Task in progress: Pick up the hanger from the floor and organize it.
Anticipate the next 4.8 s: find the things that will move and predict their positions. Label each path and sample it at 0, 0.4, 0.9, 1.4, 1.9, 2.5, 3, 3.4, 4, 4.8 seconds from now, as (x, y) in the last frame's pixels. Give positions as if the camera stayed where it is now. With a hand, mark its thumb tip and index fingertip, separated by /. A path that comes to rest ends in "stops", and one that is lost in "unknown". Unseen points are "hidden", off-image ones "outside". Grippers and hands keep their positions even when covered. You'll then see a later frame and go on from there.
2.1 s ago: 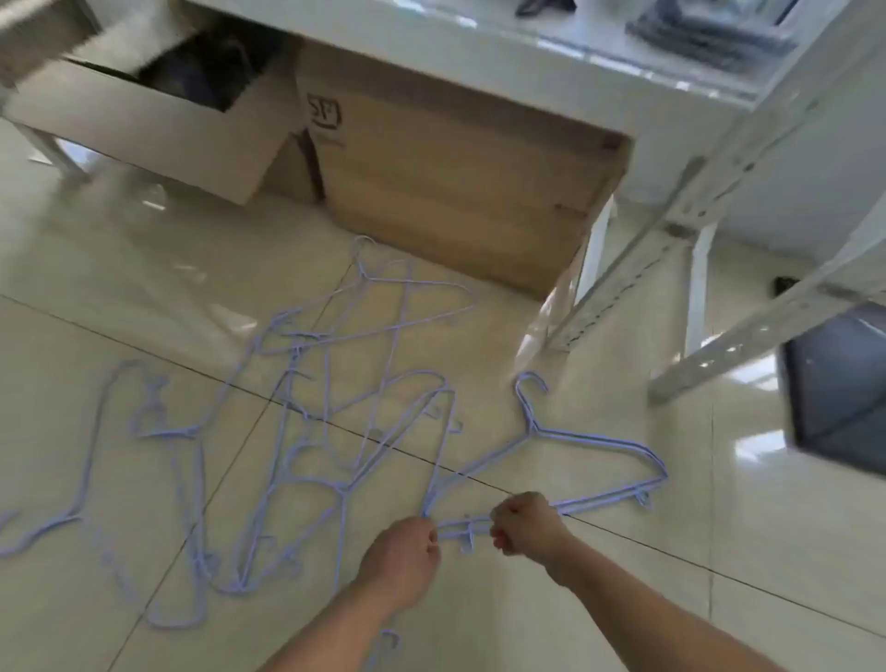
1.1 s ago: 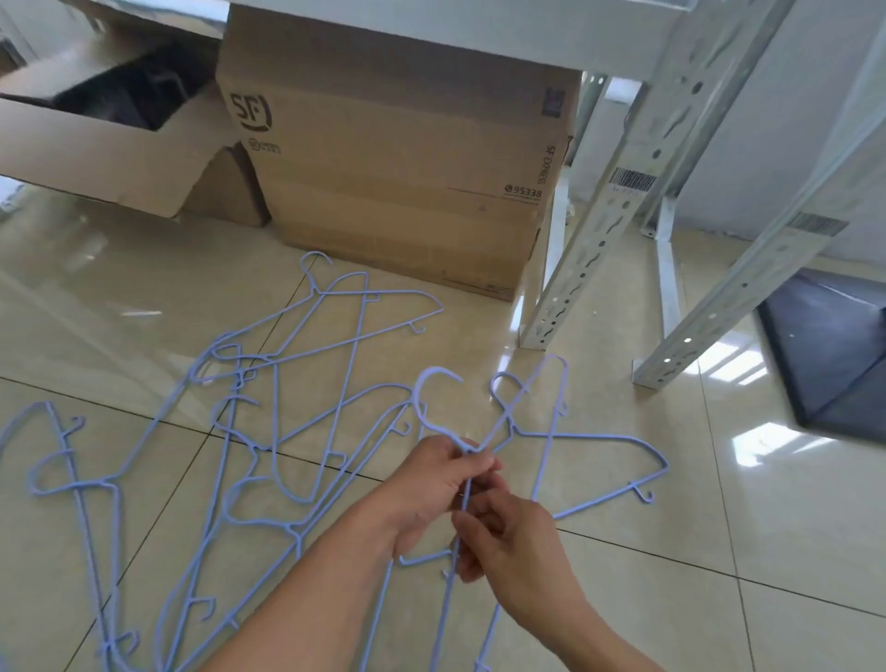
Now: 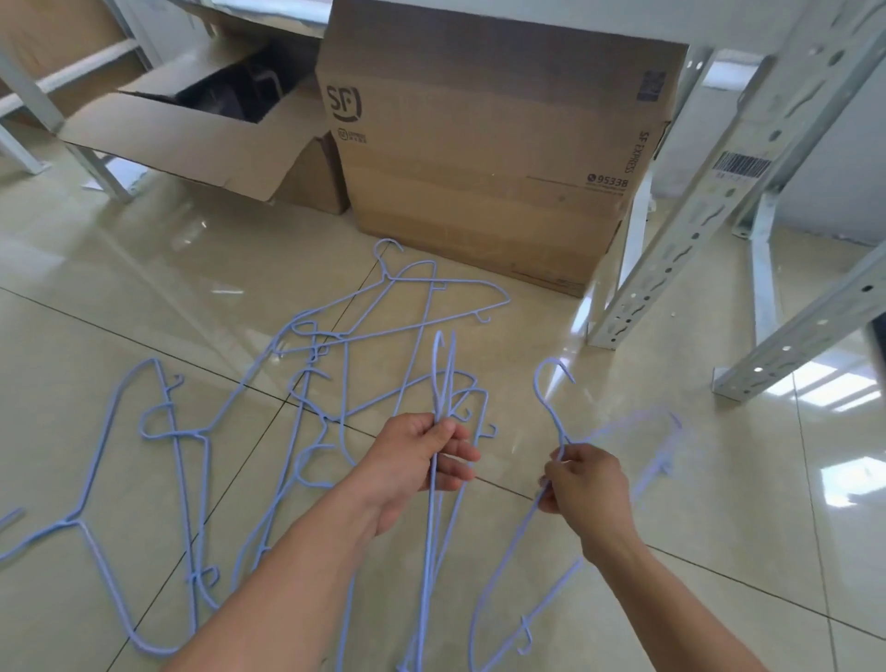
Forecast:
blue plastic hanger: (436, 499) (433, 534) hidden hidden hidden hidden hidden hidden hidden hidden
blue plastic hanger: (574, 533) (457, 538) hidden hidden hidden hidden hidden hidden hidden hidden
blue plastic hanger: (397, 308) (397, 308) (397, 308) (397, 308) (397, 308) (389, 309) (272, 446) (276, 448) hidden hidden
blue plastic hanger: (381, 360) (381, 360) (381, 360) (381, 360) (381, 360) (381, 360) (381, 360) (381, 360) (381, 368) (261, 443)
bunch of blue hangers: hidden hidden (337, 483) (168, 472) (153, 481) (127, 459) (230, 432) (206, 438) (172, 435) (220, 438)
left hand: (449, 422)/(467, 439) (451, 432)/(469, 445) (348, 401)/(365, 407) (188, 379)/(209, 383) (162, 398)/(190, 399) (137, 389)/(168, 390) (206, 336)/(237, 332) (189, 322)/(209, 323) (167, 342)/(183, 339) (204, 350)/(227, 342)
right hand: (560, 479)/(548, 472) (459, 473)/(446, 473) (389, 427)/(385, 433) (325, 412)/(339, 412) (352, 383)/(358, 374) (338, 335)/(333, 339) (258, 500)/(238, 492) (310, 492)/(263, 486) (340, 383)/(351, 380) (236, 418)/(228, 407)

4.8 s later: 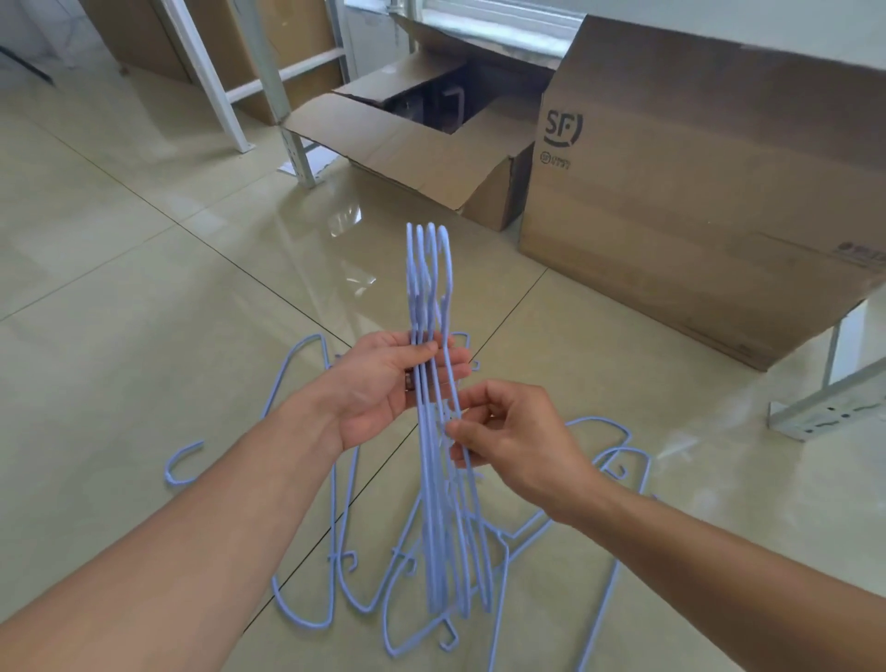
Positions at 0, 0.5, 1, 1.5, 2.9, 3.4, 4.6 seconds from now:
blue plastic hanger: (561, 568) (561, 568) (562, 616) (472, 588) hidden hidden hidden
blue plastic hanger: (505, 506) (505, 506) (505, 506) (505, 506) (494, 512) (477, 522) hidden
bunch of blue hangers: (435, 443) (375, 458) (367, 487) (399, 527) (330, 504) (355, 512) (260, 502)
left hand: (438, 352)/(457, 348) (400, 348)/(409, 350) (393, 382)/(403, 384) (440, 413)/(452, 414) (349, 406)/(359, 402) (373, 411)/(383, 406) (271, 400)/(279, 397)
right hand: (453, 428)/(451, 415) (484, 454)/(473, 460) (519, 545)/(517, 526) (488, 427)/(491, 425) (463, 462)/(470, 463) (485, 439)/(481, 441) (367, 398)/(362, 384)

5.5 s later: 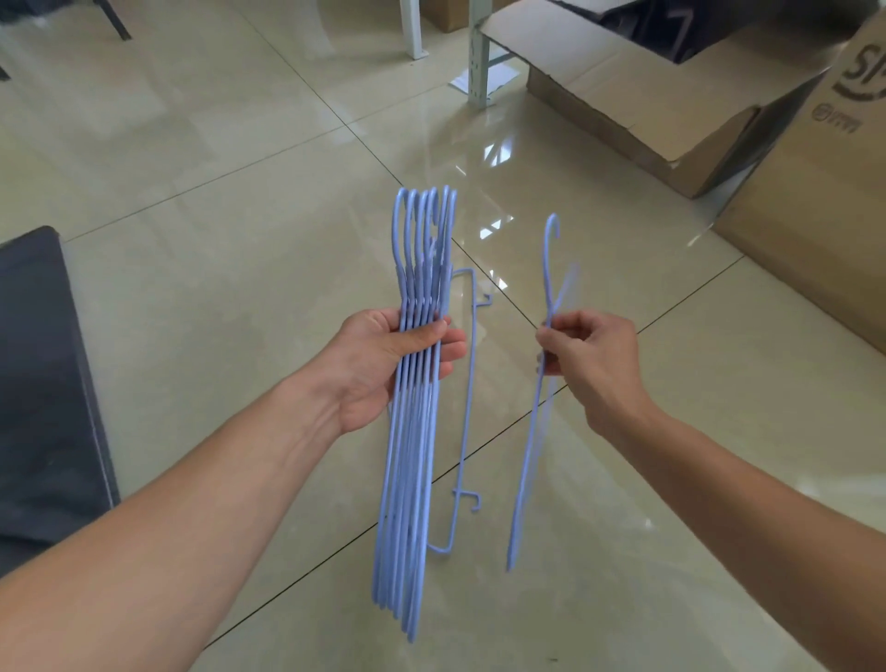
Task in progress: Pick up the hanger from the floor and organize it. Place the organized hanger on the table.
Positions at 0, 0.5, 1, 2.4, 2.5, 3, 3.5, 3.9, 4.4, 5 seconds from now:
blue plastic hanger: (537, 402) (464, 444) hidden hidden hidden hidden hidden hidden hidden hidden
blue plastic hanger: (436, 409) (436, 409) (436, 409) (348, 418) (349, 414) hidden hidden hidden hidden hidden
bunch of blue hangers: (415, 423) (439, 429) (370, 420) (307, 417) (317, 418) (316, 435) (307, 450) (316, 457) (323, 427) (356, 382)
left hand: (444, 328)/(453, 324) (463, 327)/(474, 323) (401, 308)/(411, 297) (327, 313)/(329, 307) (333, 312)/(337, 304) (347, 330)/(355, 317) (358, 347)/(365, 332) (360, 360)/(374, 353) (352, 357)/(371, 346) (303, 321)/(320, 297)
right hand: (543, 338)/(544, 336) (461, 344)/(447, 329) (403, 329)/(387, 310) (340, 340)/(337, 338) (341, 334)/(334, 328) (358, 342)/(333, 331) (406, 333)/(387, 247) (403, 307)/(385, 302) (430, 302)/(400, 299) (440, 297)/(441, 319)

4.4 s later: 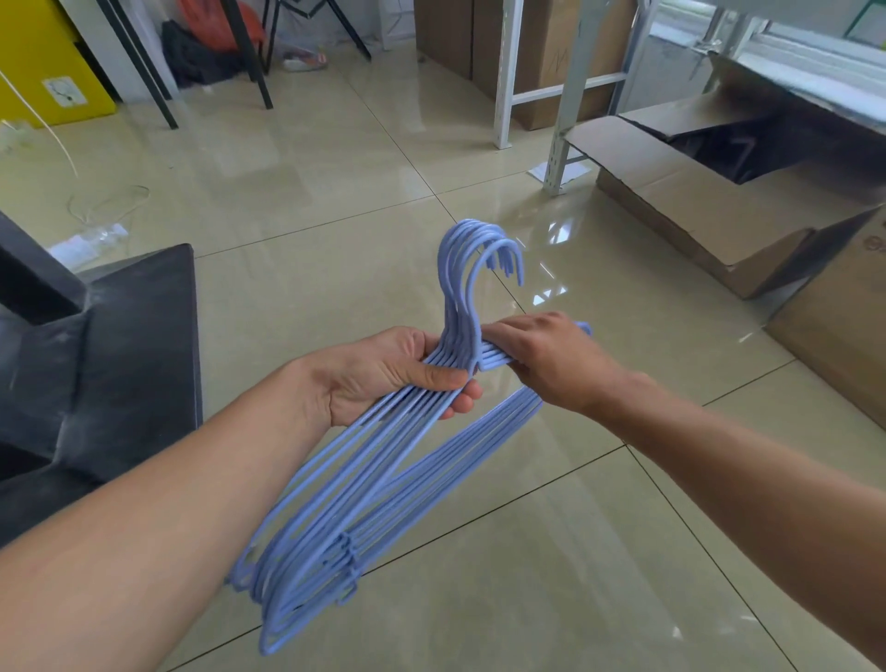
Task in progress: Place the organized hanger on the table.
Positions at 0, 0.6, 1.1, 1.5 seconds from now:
bunch of blue hangers: (422, 436) (453, 405) (464, 398) (468, 400)
left hand: (468, 382)/(480, 377) (425, 351)/(438, 334) (379, 358)/(421, 331) (393, 357)/(426, 344)
right hand: (515, 352)/(491, 346) (525, 349)/(529, 367) (535, 347)/(534, 362) (542, 361)/(533, 369)

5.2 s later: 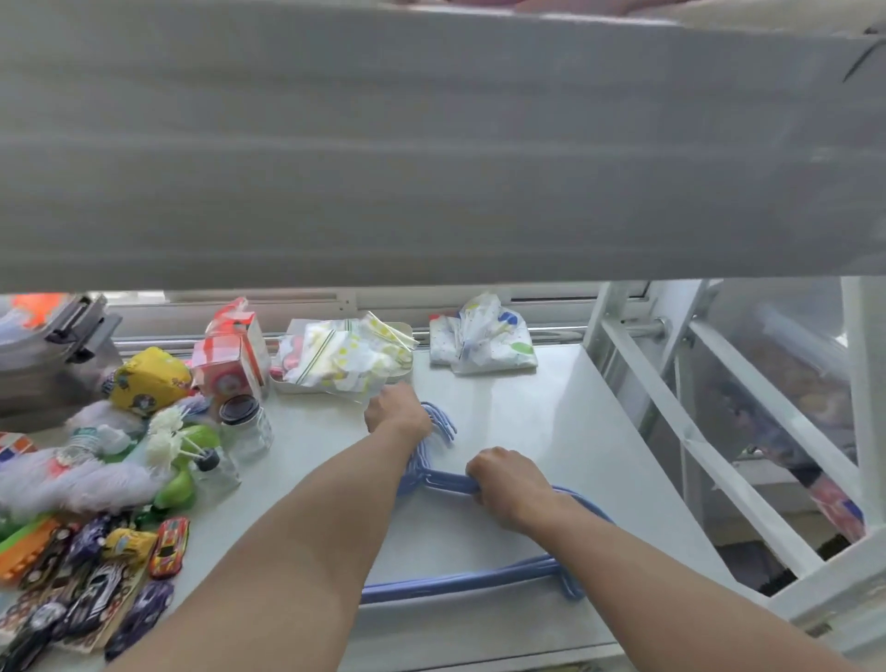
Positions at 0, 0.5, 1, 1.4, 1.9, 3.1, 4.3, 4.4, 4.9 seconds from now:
left hand: (413, 423)/(404, 409) (414, 404)/(416, 400) (418, 405)/(421, 397) (413, 409)/(417, 400) (403, 444)/(377, 445) (338, 498)/(341, 494) (356, 499)/(343, 478) (355, 504)/(352, 472) (312, 589)/(323, 597)
right hand: (490, 482)/(482, 483) (490, 480)/(479, 478) (499, 485)/(485, 484) (493, 479)/(482, 477) (489, 479)/(478, 477) (467, 487)/(488, 485) (435, 433)/(461, 455) (477, 468)/(498, 483) (518, 574)/(516, 581)

